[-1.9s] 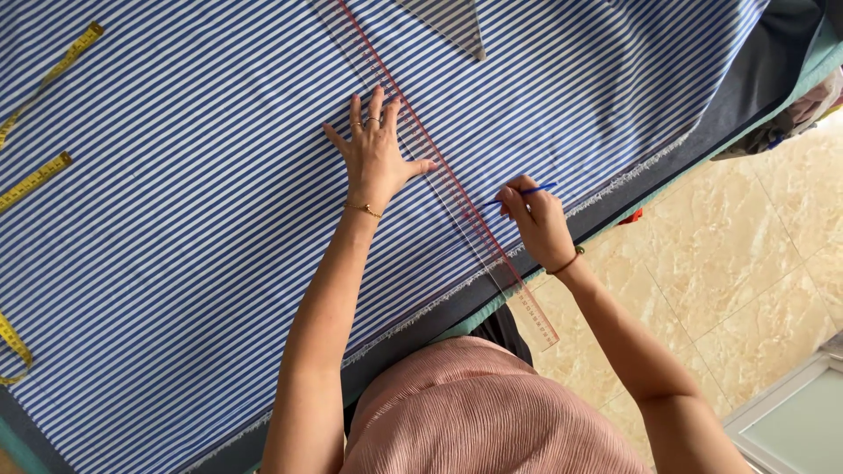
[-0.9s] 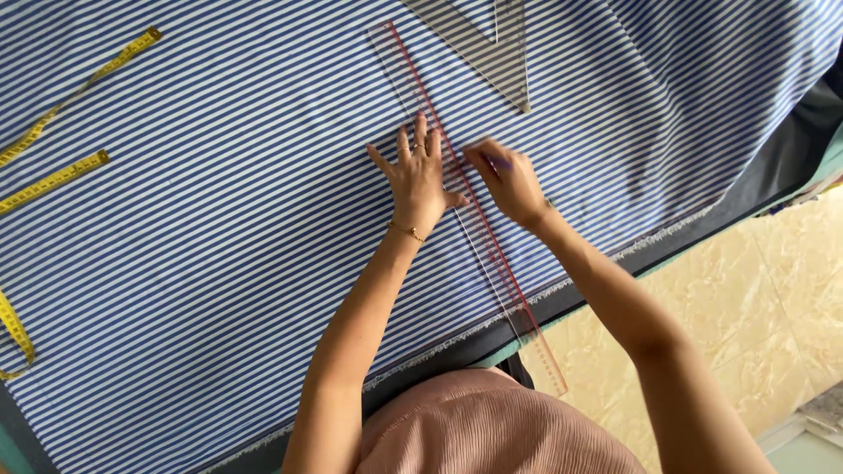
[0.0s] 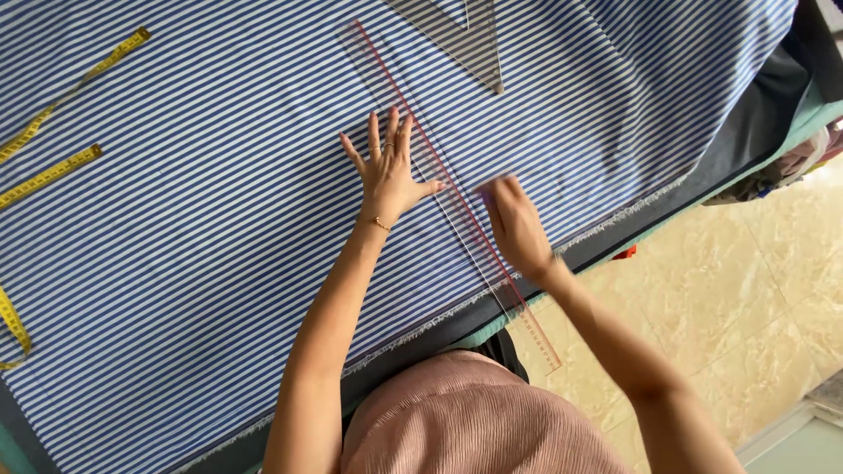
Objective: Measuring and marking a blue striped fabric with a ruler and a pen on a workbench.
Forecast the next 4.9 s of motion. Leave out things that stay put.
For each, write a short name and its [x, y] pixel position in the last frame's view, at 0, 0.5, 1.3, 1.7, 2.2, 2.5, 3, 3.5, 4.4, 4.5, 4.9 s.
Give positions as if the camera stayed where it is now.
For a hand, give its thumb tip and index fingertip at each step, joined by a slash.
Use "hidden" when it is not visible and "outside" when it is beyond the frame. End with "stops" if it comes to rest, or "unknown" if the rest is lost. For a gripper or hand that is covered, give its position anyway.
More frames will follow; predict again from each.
clear ruler with red edge: [448, 198] [449, 210] [440, 201] [443, 199] [446, 212] [447, 211] [447, 209] [447, 206] [442, 212] [438, 212] [451, 225]
thin blue pen: [490, 198] [524, 325] [520, 328] [520, 325] [523, 238] [474, 143] [408, 64] [511, 240] [504, 225] [545, 275] [520, 358]
left hand: [444, 188]/[406, 113] [442, 192]/[406, 116] [438, 197]/[409, 123] [439, 197]/[410, 122] [439, 197]/[405, 123] [440, 194]/[406, 125] [443, 198]/[407, 123] [444, 201]/[409, 126] [440, 204]/[402, 128] [436, 203]/[400, 128] [447, 205]/[413, 131]
right hand: [485, 197]/[479, 196] [507, 335]/[519, 302] [500, 342]/[513, 304] [501, 340]/[514, 303] [507, 236]/[501, 229] [454, 144]/[446, 136] [403, 64]/[396, 55] [501, 245]/[493, 241] [492, 229]/[487, 231] [538, 269]/[529, 273] [494, 356]/[514, 327]

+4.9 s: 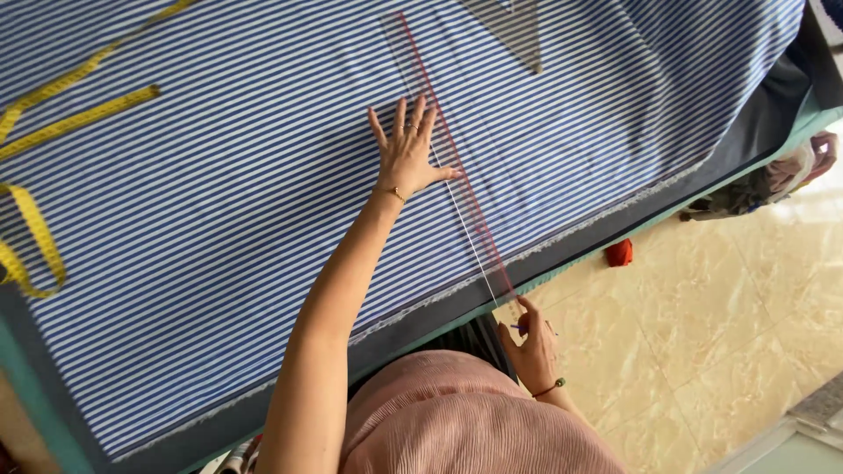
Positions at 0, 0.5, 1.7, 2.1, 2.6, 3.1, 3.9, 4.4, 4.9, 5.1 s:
clear ruler with red edge: [464, 198] [371, 187] [377, 192] [376, 192] [375, 190] [374, 192] [374, 194] [374, 200] [374, 198] [371, 192]
thin blue pen: [526, 328] [460, 327] [470, 325] [463, 324] [472, 322] [400, 112] [398, 182] [391, 151] [412, 212] [455, 297]
left hand: [461, 178]/[432, 106] [364, 168]/[336, 117] [366, 168]/[341, 117] [366, 169]/[340, 117] [366, 169]/[340, 118] [371, 185]/[337, 125] [377, 196]/[338, 123] [376, 201]/[334, 127] [376, 196]/[334, 124] [376, 191]/[335, 117]
right hand: [500, 327]/[520, 298] [439, 331]/[450, 297] [443, 328]/[452, 293] [442, 327]/[451, 293] [447, 324]/[457, 290] [393, 106]/[385, 105] [390, 183]/[386, 185] [381, 145]/[389, 159] [393, 210]/[406, 217] [449, 297]/[448, 296]

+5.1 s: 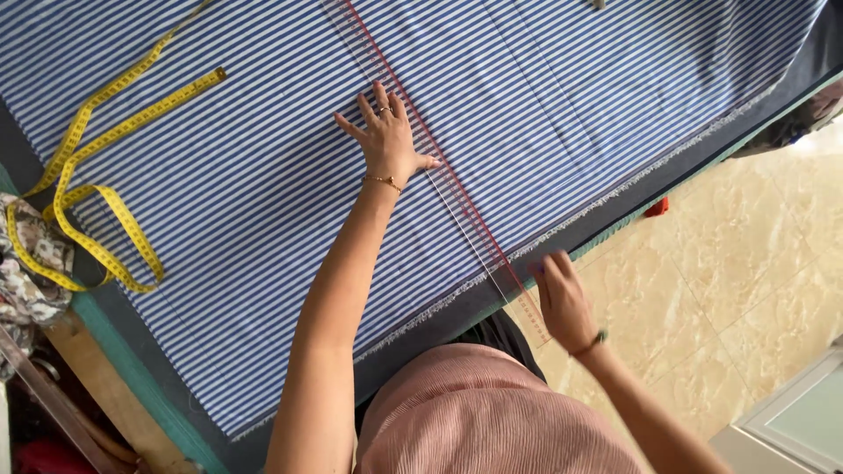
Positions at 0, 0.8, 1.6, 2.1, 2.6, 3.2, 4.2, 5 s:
clear ruler with red edge: [432, 167] [347, 174] [346, 186] [345, 185] [351, 185] [352, 189] [344, 189] [351, 186]
thin blue pen: [539, 269] [470, 323] [466, 326] [467, 326] [467, 276] [467, 241] [289, 52] [446, 279]
left hand: [437, 166]/[391, 92] [337, 152]/[313, 112] [355, 195]/[303, 118] [356, 195]/[304, 118] [357, 194]/[306, 117] [358, 192]/[311, 124] [370, 220]/[321, 145] [377, 216]/[322, 138]
right hand: [533, 269]/[530, 268] [427, 326]/[444, 292] [427, 335]/[434, 289] [428, 337]/[430, 292] [459, 279]/[457, 273] [458, 225]/[441, 233] [284, 15]/[290, 39] [446, 281]/[438, 278]

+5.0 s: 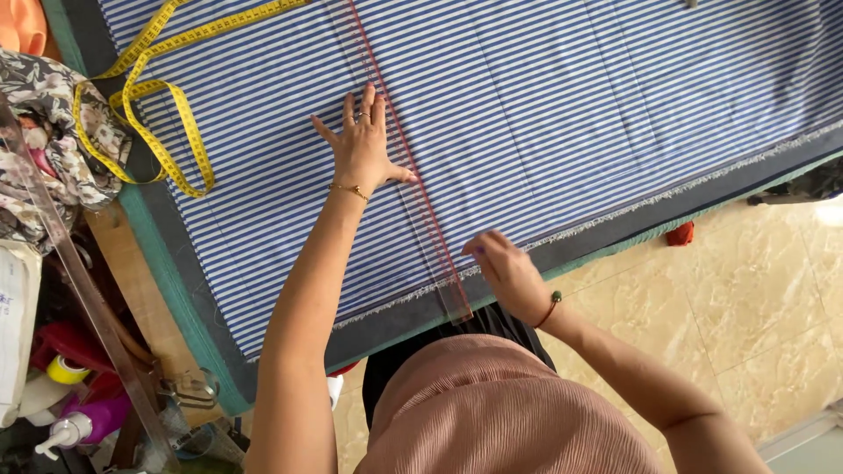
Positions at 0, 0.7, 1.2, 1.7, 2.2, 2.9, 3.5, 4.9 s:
clear ruler with red edge: [395, 149] [435, 162] [493, 165] [590, 246] [594, 253] [595, 231] stops
thin blue pen: [479, 252] [514, 276] [601, 308] [617, 300] [620, 298] [637, 289] [650, 278] [590, 40]
left hand: [415, 183]/[378, 95] [437, 140]/[380, 66] [511, 171]/[511, 168] [551, 200]/[544, 178] [560, 190]/[559, 157] [567, 173]/[557, 127] [571, 177]/[558, 140] [572, 176]/[566, 140]
right hand: [479, 253]/[471, 249] [495, 287]/[483, 278] [577, 315]/[567, 307] [591, 294]/[610, 261] [590, 297]/[612, 265] [594, 291]/[617, 253] [603, 276]/[619, 245] [582, 34]/[578, 41]

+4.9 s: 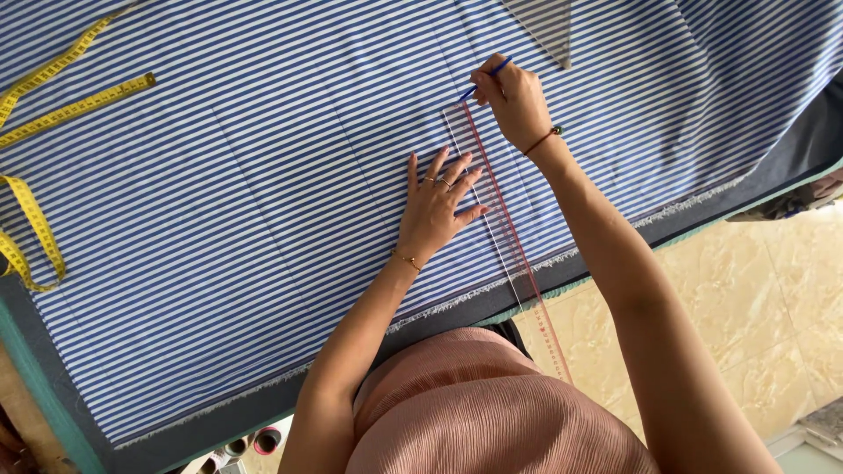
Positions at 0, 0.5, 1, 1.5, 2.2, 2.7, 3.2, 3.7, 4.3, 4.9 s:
clear ruler with red edge: [512, 262] [513, 262] [513, 265] [526, 286] [569, 331] [571, 341] stops
thin blue pen: [486, 78] [477, 81] [473, 83] [592, 156] [605, 222] [595, 219] [593, 216] [558, 192] [545, 184] [542, 181]
left hand: [487, 210]/[479, 174] [488, 210]/[480, 174] [487, 210]/[478, 177] [510, 257]/[496, 193] [552, 296]/[522, 249] [550, 308]/[531, 257] stops
right hand: [476, 73]/[476, 78] [463, 78]/[467, 84] [463, 74]/[467, 82] [583, 147]/[576, 152] [606, 215]/[597, 218] [593, 210]/[587, 212] [591, 207]/[583, 211] [556, 186]/[551, 189] [534, 182]/[539, 184] [533, 179]/[534, 181]

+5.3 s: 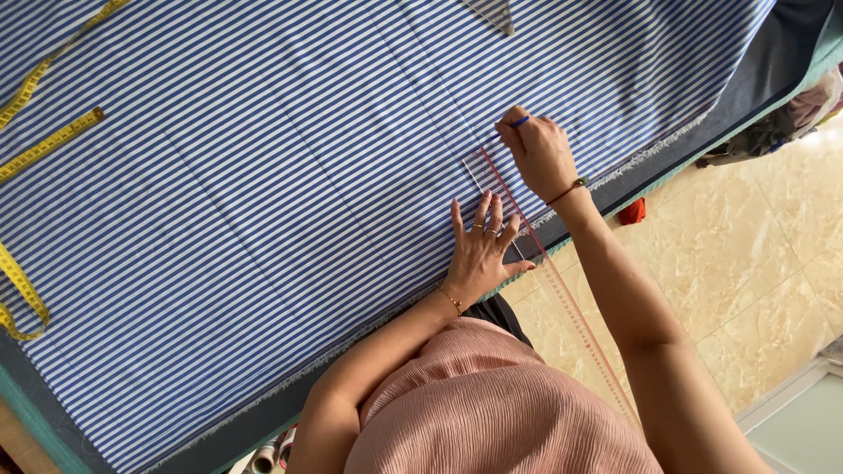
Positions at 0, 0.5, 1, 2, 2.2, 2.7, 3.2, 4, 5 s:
clear ruler with red edge: [557, 299] [509, 232] [509, 189] [514, 179] [514, 179] [515, 177] [518, 178] [500, 179] [496, 169]
thin blue pen: [510, 128] [563, 191] [567, 227] [579, 216] [580, 216] [581, 216] [580, 219] [517, 126] [516, 131]
left hand: [535, 268]/[514, 214] [462, 185]/[429, 131] [455, 139]/[416, 90] [456, 137]/[418, 88] [456, 137]/[418, 88] [455, 137]/[417, 88] [457, 137]/[420, 86] [465, 141]/[411, 94] [465, 142]/[412, 96]
right hand: [497, 127]/[504, 129] [549, 190]/[545, 178] [545, 233]/[556, 234] [553, 224]/[563, 225] [553, 223]/[564, 222] [555, 221]/[564, 221] [555, 223]/[564, 226] [508, 117]/[505, 129] [507, 125]/[504, 136]

